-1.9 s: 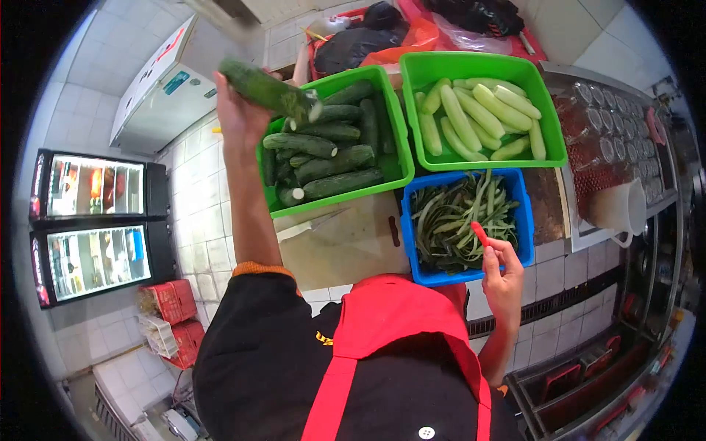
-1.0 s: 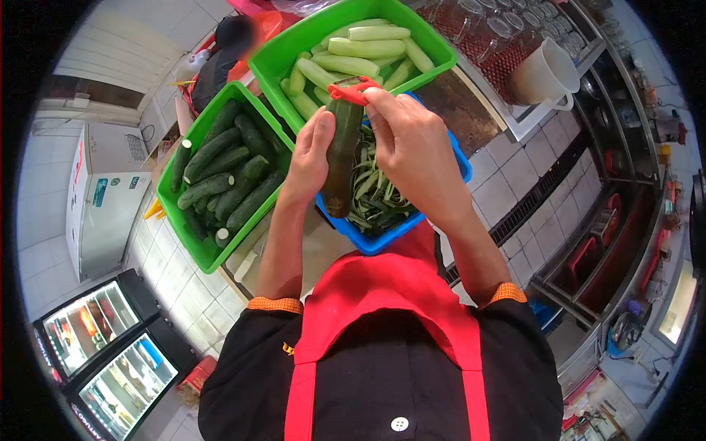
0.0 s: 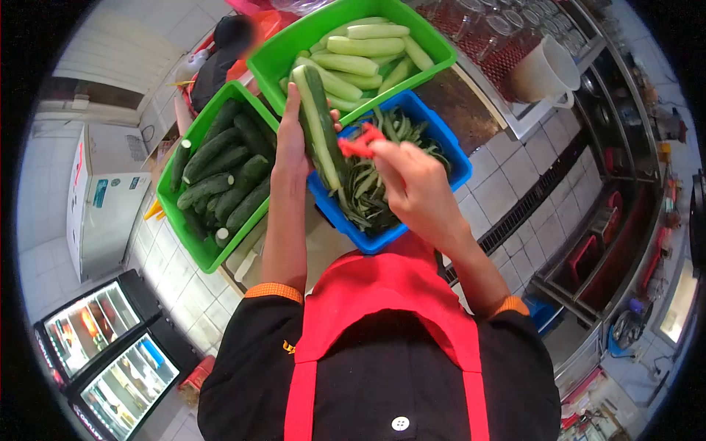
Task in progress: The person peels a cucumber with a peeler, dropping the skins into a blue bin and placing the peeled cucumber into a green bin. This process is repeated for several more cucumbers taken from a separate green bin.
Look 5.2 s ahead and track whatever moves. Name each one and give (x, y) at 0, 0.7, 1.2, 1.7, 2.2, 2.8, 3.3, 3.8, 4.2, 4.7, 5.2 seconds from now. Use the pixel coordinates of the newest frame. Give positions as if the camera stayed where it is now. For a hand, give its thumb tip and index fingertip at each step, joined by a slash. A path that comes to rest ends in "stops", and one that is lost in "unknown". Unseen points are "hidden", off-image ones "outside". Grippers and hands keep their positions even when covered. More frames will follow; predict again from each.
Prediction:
red peeler: (362, 144) (348, 208) (336, 131) (349, 83) (381, 187) (347, 143) (346, 83) (350, 174) (351, 176) (376, 118) (348, 210)
large cucumber: (320, 128) (296, 124) (320, 135) (344, 145) (328, 128) (317, 136) (334, 147) (304, 133) (309, 131) (343, 158) (299, 135)
left hand: (287, 81)/(326, 92) (258, 88)/(296, 83) (279, 87)/(317, 88) (310, 95)/(344, 95) (297, 82)/(332, 90) (280, 88)/(319, 87) (303, 93)/(338, 97) (273, 96)/(302, 90) (269, 102)/(301, 94) (323, 102)/(359, 116) (259, 103)/(295, 95)
right hand: (382, 160)/(378, 147) (365, 218)/(363, 215) (353, 145)/(349, 133) (365, 94)/(364, 89) (399, 195)/(400, 192) (365, 157)/(362, 148) (366, 100)/(363, 86) (369, 186)/(366, 175) (366, 193)/(365, 185) (394, 137)/(394, 134) (367, 219)/(367, 218)

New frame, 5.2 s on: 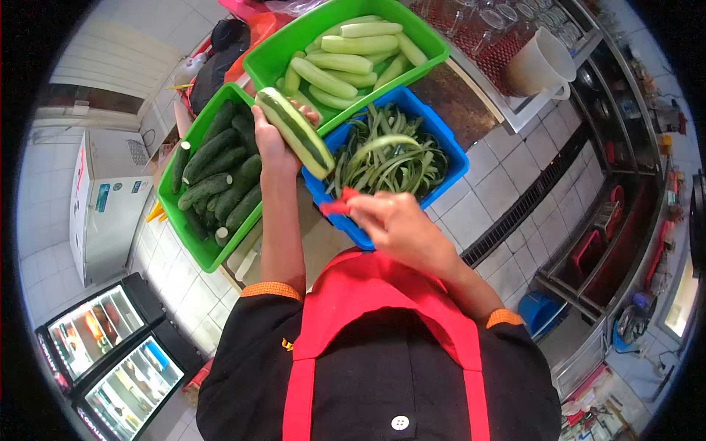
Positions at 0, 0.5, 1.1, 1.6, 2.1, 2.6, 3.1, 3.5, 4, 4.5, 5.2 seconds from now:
red peeler: (342, 204) (337, 107) (329, 91) (340, 97) (360, 103) (335, 137) (338, 88) (326, 145) (324, 95) (340, 104) (345, 80)
large cucumber: (295, 133) (324, 146) (326, 143) (327, 141) (335, 144) (317, 138) (319, 134) (300, 131) (323, 136) (327, 137) (336, 146)
left hand: (254, 103)/(289, 94) (296, 96)/(329, 97) (293, 94)/(325, 84) (289, 94)/(330, 95) (306, 97)/(343, 106) (281, 92)/(320, 94) (287, 90)/(322, 89) (271, 90)/(304, 87) (293, 93)/(324, 86) (296, 96)/(329, 95) (313, 90)/(343, 99)
right hand: (361, 213)/(361, 212) (356, 122)/(352, 113) (344, 106)/(346, 102) (355, 116)/(351, 111) (377, 117)/(378, 112) (355, 151)/(352, 143) (359, 109)/(358, 101) (345, 161)/(343, 155) (342, 110)/(342, 105) (358, 118)/(357, 110) (363, 93)/(368, 91)

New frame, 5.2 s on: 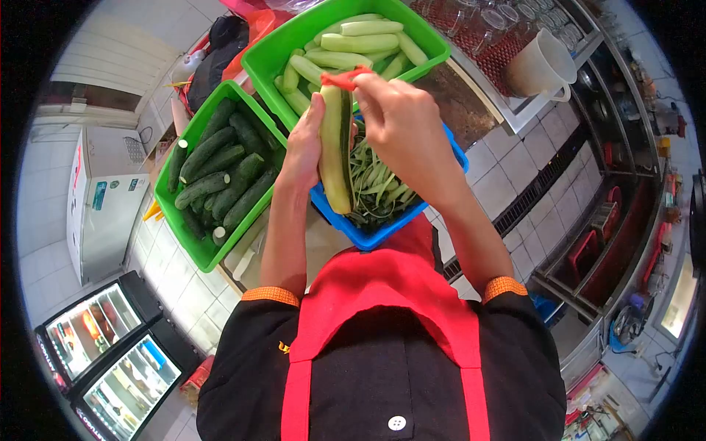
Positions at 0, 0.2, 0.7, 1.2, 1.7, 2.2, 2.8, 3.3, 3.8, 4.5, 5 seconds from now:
red peeler: (346, 80) (337, 130) (335, 106) (345, 177) (384, 196) (412, 181) (421, 181) (406, 178) (331, 102) (368, 164) (367, 110)
large cucumber: (335, 146) (322, 140) (326, 135) (312, 124) (316, 83) (325, 61) stops
curved cucumber: (206, 153) (206, 153) (206, 153) (206, 153) (206, 153) (206, 153) (206, 153) (207, 148) (310, 157) (314, 124) (339, 146)
left hand: (312, 90)/(343, 98) (287, 88)/(324, 91) (296, 87)/(334, 87) (276, 85)/(313, 81) (265, 63)/(297, 52) (183, 126)/(162, 138) (181, 146)/(175, 145) (202, 124)/(214, 128) (288, 121)/(332, 130) (271, 87)/(314, 87) (319, 100)/(355, 114)
right hand: (365, 93)/(369, 91) (356, 145)/(355, 141) (354, 123)/(358, 117) (362, 179)/(364, 177) (401, 203)/(397, 201) (423, 168)/(418, 166) (429, 168)/(416, 168) (415, 176)/(399, 170) (356, 125)/(352, 108) (385, 179)/(387, 169) (390, 130)/(391, 125)

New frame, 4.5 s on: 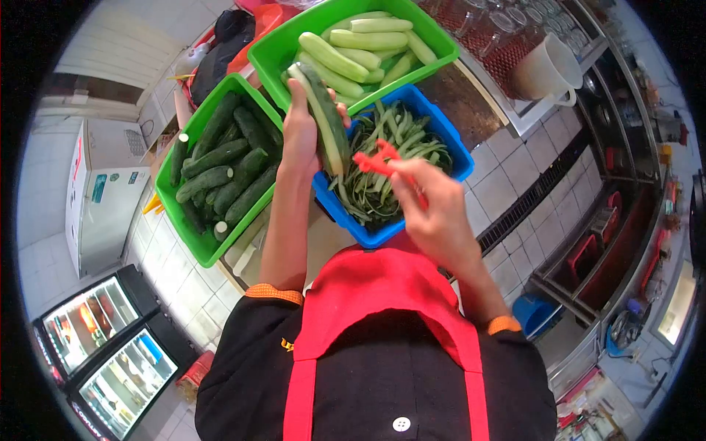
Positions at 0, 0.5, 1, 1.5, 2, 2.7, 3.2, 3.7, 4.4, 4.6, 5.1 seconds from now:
red peeler: (378, 161) (380, 107) (381, 114) (352, 200) (360, 165) (386, 102) (365, 169) (375, 110) (396, 107) (395, 97) (374, 174)
curved cucumber: (323, 119) (348, 142) (349, 139) (314, 123) (329, 126) (360, 153) (331, 126) (354, 145) (367, 148) (367, 151) (330, 122)
left hand: (280, 80)/(324, 82) (330, 95)/(364, 111) (332, 98)/(360, 107) (282, 97)/(311, 91) (301, 106)/(326, 100) (350, 119)/(368, 119) (304, 98)/(328, 98) (344, 105)/(361, 104) (350, 104)/(377, 112) (349, 106)/(373, 113) (309, 92)/(340, 100)
right hand: (395, 177)/(397, 167) (402, 128)/(403, 123) (395, 134)/(396, 127) (370, 207)/(370, 203) (368, 179)/(376, 179) (401, 115)/(404, 112) (380, 179)/(386, 179) (389, 123)/(391, 122) (406, 129)/(408, 118) (406, 116)/(409, 108) (390, 187)/(395, 187)

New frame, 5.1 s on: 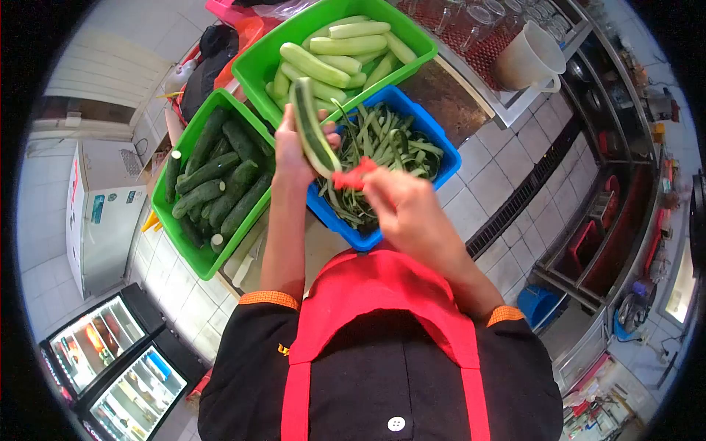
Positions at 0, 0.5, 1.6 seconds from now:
red peeler: (355, 176) (346, 136) (428, 164)
curved cucumber: (312, 129) (342, 149) (336, 158)
left hand: (290, 101)/(320, 107) (320, 111)/(344, 114) (342, 173)/(321, 168)
right hand: (372, 187)/(377, 187) (356, 149)/(355, 143) (434, 176)/(431, 172)

